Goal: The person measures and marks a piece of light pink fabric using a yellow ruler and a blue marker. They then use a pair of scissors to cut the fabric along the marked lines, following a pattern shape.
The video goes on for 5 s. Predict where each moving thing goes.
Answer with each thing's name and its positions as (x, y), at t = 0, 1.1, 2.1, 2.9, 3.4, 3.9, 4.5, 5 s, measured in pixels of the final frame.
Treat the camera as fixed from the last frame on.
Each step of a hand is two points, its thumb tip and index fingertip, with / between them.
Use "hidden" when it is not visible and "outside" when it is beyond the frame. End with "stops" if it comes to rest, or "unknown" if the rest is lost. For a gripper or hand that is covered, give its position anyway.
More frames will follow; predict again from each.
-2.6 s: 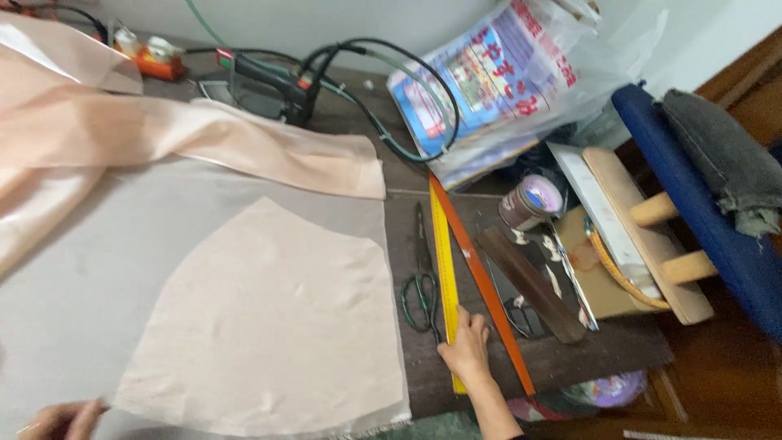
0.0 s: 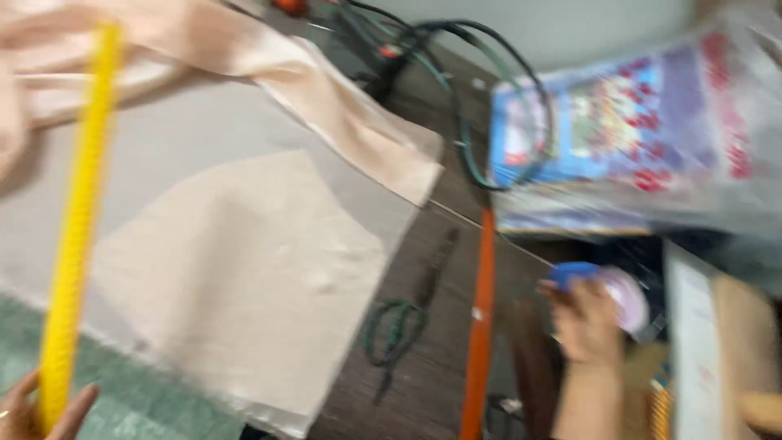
yellow ruler: (79, 230) (195, 257) (205, 262) (211, 237) (199, 243) (204, 242) (136, 218) (135, 221)
blue tailor's chalk: (574, 274) (411, 167) (345, 136) (310, 147) (303, 145) (306, 147) (285, 132) (290, 130)
left hand: (87, 390)/(43, 375) (106, 343)/(102, 342) (111, 340)/(107, 343) (91, 332)/(89, 339) (84, 347)/(88, 363) (107, 344)/(107, 371) (32, 328)/(46, 344) (24, 325)/(40, 338)
right hand: (577, 285)/(584, 280) (411, 172)/(417, 183) (342, 136)/(348, 140) (309, 149)/(319, 152) (303, 146)/(313, 149) (306, 147)/(315, 152) (283, 132)/(294, 140) (288, 130)/(299, 138)

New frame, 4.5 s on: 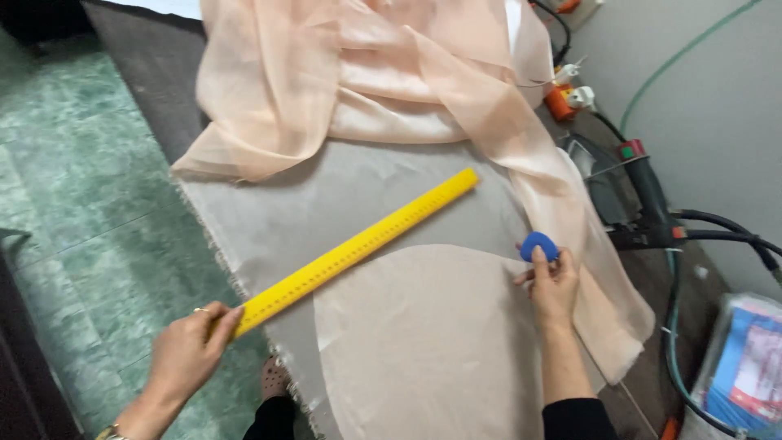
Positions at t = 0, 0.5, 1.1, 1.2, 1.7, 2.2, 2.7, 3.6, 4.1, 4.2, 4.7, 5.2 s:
yellow ruler: (357, 248) (353, 253) (381, 242) (382, 241) (383, 238) (368, 244) (351, 262) (354, 263) (342, 256) (345, 257) (346, 245) (342, 235)
blue tailor's chalk: (539, 248) (538, 244) (534, 243) (534, 242) (531, 240) (536, 233) (504, 186) (484, 177) (548, 282) (568, 318) (610, 403) (639, 412)
left hand: (238, 316)/(236, 333) (234, 309)/(233, 323) (251, 297)/(247, 310) (252, 297)/(247, 310) (251, 294)/(245, 309) (257, 271)/(239, 251) (441, 200)/(453, 188) (450, 201)/(470, 183) (446, 201)/(468, 180) (448, 203)/(474, 178) (203, 257)/(194, 275) (231, 284)/(219, 304)
right hand: (538, 248)/(543, 260) (537, 244)/(541, 256) (535, 243)/(540, 252) (533, 242)/(539, 251) (530, 239)/(536, 249) (534, 234)/(539, 244) (503, 188)/(507, 187) (486, 181)/(487, 177) (549, 285)/(550, 288) (569, 319)/(571, 321) (610, 402)/(607, 402) (640, 412)/(638, 418)

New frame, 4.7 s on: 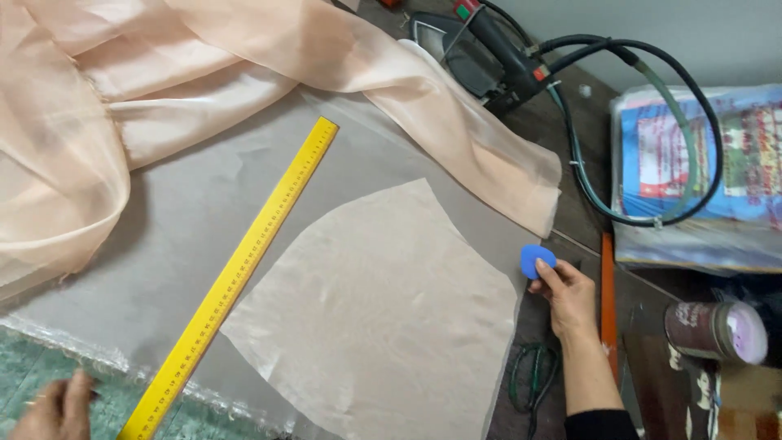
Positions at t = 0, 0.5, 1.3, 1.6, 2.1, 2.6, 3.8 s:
yellow ruler: (246, 258) (233, 252) (434, 362) (445, 356) (464, 350) (473, 349) (479, 344)
blue tailor's chalk: (538, 262) (561, 257) (578, 241) (566, 239) (560, 245) (550, 275) outside
left hand: (86, 371)/(95, 390) (136, 377)/(142, 398) outside outside outside outside outside
right hand: (537, 262)/(536, 262) (561, 258)/(563, 262) (578, 242)/(590, 252) (566, 239)/(577, 247) (560, 244)/(577, 257) (549, 278)/(560, 283) outside

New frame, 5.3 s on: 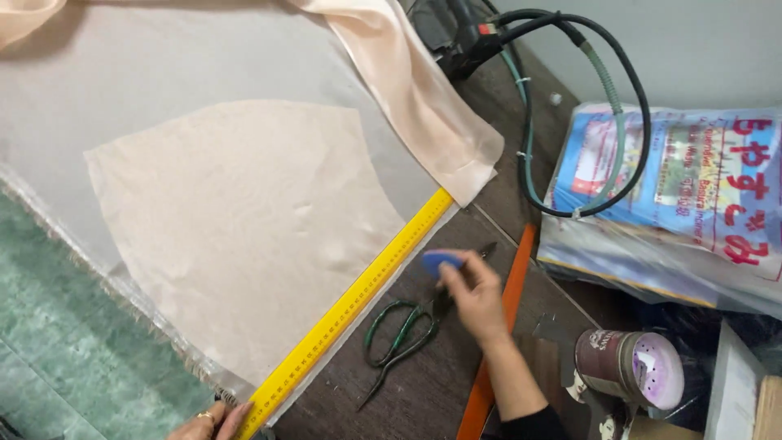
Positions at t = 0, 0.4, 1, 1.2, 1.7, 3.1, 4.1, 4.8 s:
yellow ruler: (354, 301) (357, 295) (357, 295) (357, 295) (357, 295) (357, 295) (373, 306) outside
blue tailor's chalk: (441, 263) (516, 172) (493, 135) (502, 117) (465, 185) (504, 247) (420, 303) (65, 368)
large shiny peach fabric: (391, 61) (391, 61) (365, 14) (370, 35) outside stops
right hand: (442, 270)/(435, 260) (520, 168)/(521, 183) (498, 127)/(495, 134) (505, 115)/(506, 120) (467, 184)/(470, 182) (506, 246)/(509, 247) (421, 304)/(422, 306) (69, 358)/(76, 357)

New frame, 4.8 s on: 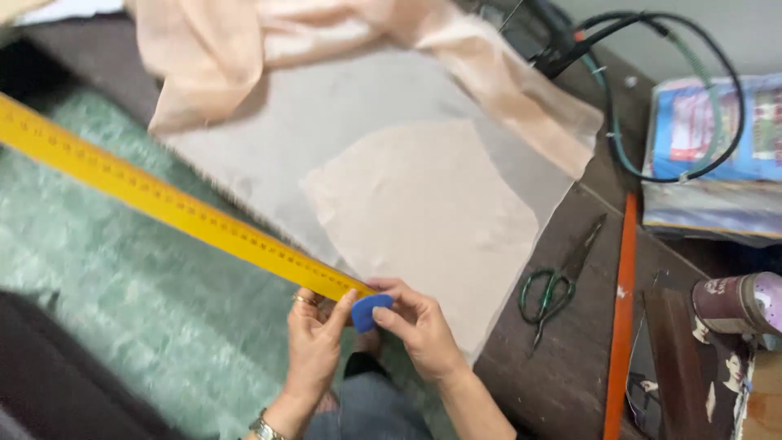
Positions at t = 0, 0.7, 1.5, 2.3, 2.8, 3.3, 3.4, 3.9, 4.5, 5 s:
yellow ruler: (165, 204) (364, 138) (451, 156) (458, 156) (457, 153) (457, 152) (455, 151) (446, 141) (447, 137) (451, 134)
blue tailor's chalk: (371, 313) (515, 192) (585, 217) (584, 208) (581, 209) (581, 213) (580, 212) (580, 204) stops
left hand: (351, 294)/(343, 283) (270, 57)/(269, 59) (372, 56)/(372, 58) (369, 57)/(367, 60) (368, 56)/(368, 59) (369, 58)/(368, 60) (368, 59)/(367, 60) (362, 66)/(357, 66) stops
right hand: (375, 305)/(373, 307) (516, 191)/(517, 192) (586, 215)/(584, 223) (585, 208)/(586, 213) (584, 207)/(584, 213) (583, 211)/(583, 216) (583, 211)/(583, 216) (583, 203)/(581, 207) stops

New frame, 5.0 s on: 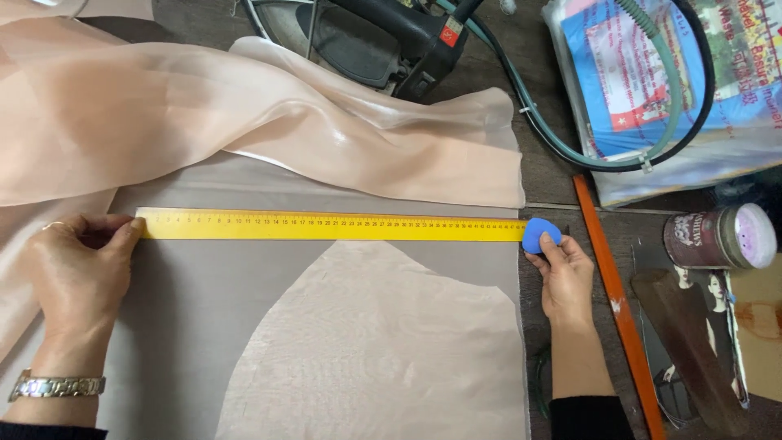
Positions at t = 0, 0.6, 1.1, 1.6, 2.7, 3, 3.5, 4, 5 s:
blue tailor's chalk: (541, 236) (312, 175) (158, 183) (181, 183) (341, 195) (341, 196) (508, 202) (462, 200) (523, 245)
left hand: (136, 222)/(131, 227) (211, 242)/(209, 224) (273, 275)/(256, 227) (257, 258)/(251, 226) (397, 247)/(387, 232) (398, 246)/(387, 238) (416, 275)/(414, 225) (471, 247)/(459, 229) (368, 231)/(365, 197)
right hand: (544, 236)/(543, 237) (316, 180)/(321, 165) (165, 182)/(164, 177) (187, 183)/(184, 180) (348, 199)/(345, 194) (349, 199)/(347, 196) (511, 201)/(504, 193) (469, 200)/(459, 193) (529, 249)/(524, 243)

